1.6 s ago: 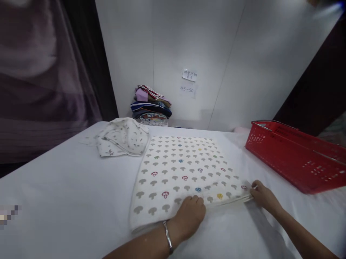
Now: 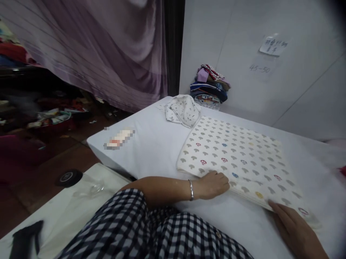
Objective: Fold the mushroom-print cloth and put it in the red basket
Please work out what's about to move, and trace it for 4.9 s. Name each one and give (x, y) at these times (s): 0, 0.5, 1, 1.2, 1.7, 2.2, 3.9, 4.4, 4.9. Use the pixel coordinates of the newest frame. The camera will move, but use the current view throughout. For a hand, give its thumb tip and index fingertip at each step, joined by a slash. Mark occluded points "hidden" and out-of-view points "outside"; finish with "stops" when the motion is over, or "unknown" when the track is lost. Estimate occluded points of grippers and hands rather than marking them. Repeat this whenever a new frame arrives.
mushroom-print cloth: (240, 155) (240, 153) (238, 152) (238, 152) (238, 152) (238, 154) (231, 161) (236, 164) (228, 154)
left hand: (223, 187)/(223, 188) (188, 171)/(192, 167) (179, 170)/(178, 166) (178, 168)/(178, 167) (175, 169)/(176, 167) (175, 170)/(179, 169) (165, 175)/(175, 175) (191, 134)/(196, 133) (199, 124)/(200, 124)
right hand: (276, 216)/(268, 203) (277, 216)/(269, 204) (277, 215)/(269, 203) (277, 215)/(269, 203) (276, 215)/(268, 202) (279, 214)/(268, 200) (283, 238)/(269, 229) (299, 192)/(283, 180) (264, 154)/(260, 153)

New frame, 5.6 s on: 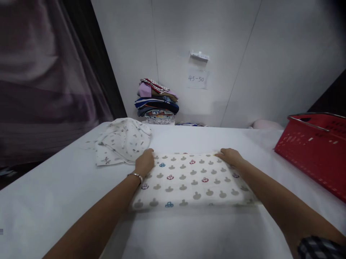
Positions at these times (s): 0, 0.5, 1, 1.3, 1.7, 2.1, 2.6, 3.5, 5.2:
mushroom-print cloth: (192, 178) (193, 179) (192, 179) (195, 179) (195, 178) (197, 178) (197, 179) (192, 175) (232, 234)
left hand: (150, 155)/(153, 151) (150, 154)/(152, 150) (150, 153)/(152, 149) (151, 155)/(152, 151) (175, 156)/(174, 153) (176, 159)/(176, 154) (176, 159)/(175, 155) (179, 170)/(178, 158) (161, 234)/(163, 212)
right hand: (216, 154)/(221, 156) (237, 158)/(238, 159) (238, 158)/(239, 159) (236, 159)/(237, 159) (227, 155)/(229, 155) (232, 158)/(234, 157) (240, 162)/(240, 159) (221, 171)/(220, 160) unknown

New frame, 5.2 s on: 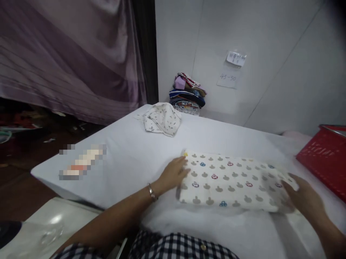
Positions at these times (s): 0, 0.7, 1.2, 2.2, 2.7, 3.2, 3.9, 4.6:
mushroom-print cloth: (235, 181) (235, 180) (232, 179) (232, 179) (233, 179) (234, 180) (235, 181) (228, 178)
left hand: (189, 170)/(189, 162) (187, 152)/(185, 153) (185, 152)/(185, 152) (191, 155)/(192, 157) (194, 154)/(192, 158) (193, 155)/(192, 157) (190, 152)/(189, 153) (188, 148)/(185, 148)

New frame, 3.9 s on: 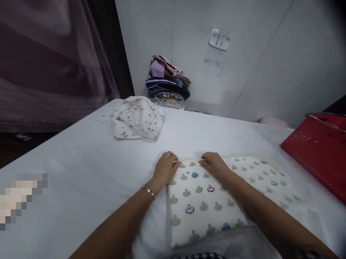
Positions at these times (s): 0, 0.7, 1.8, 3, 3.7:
mushroom-print cloth: (235, 193) (226, 189) (224, 189) (220, 184) (218, 184)
left hand: (179, 162)/(178, 163) (175, 157)/(172, 157) stops
right hand: (201, 161)/(202, 161) (205, 159)/(204, 158) (229, 160)/(226, 158) (262, 157)/(261, 157) (263, 154)/(266, 149)

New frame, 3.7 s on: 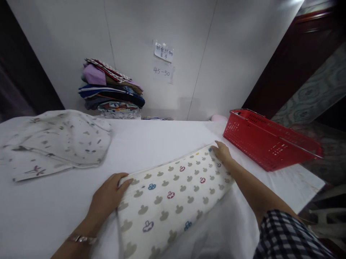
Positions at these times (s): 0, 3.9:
mushroom-print cloth: (182, 189) (166, 177)
left hand: (129, 179)/(127, 176) (131, 192)/(128, 179)
right hand: (212, 148)/(214, 143) (192, 162)/(192, 152)

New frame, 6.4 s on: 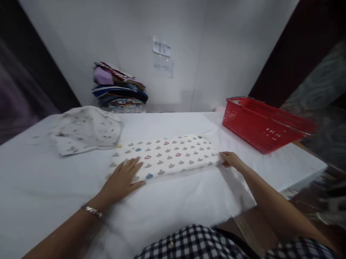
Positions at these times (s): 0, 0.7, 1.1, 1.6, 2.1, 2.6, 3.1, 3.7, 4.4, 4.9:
mushroom-print cloth: (168, 156) (169, 164) (168, 164) (170, 164) (172, 163) (172, 164) (170, 164) (169, 165) stops
left hand: (143, 180)/(143, 163) (99, 201)/(122, 178) (102, 172)/(106, 171) (120, 148)/(119, 153) (120, 146)/(118, 149) (120, 145)/(117, 147) (120, 145)/(118, 148) (119, 145)/(118, 145) (145, 147)/(147, 146) (145, 148)/(146, 147)
right hand: (218, 154)/(219, 158) (217, 164)/(219, 156) (185, 180)/(180, 166) (172, 171)/(167, 158) (155, 159)/(153, 150) (157, 154)/(158, 146) (167, 147)/(168, 141) (166, 143)/(166, 143) (165, 143)/(164, 145) (166, 144)/(164, 146)

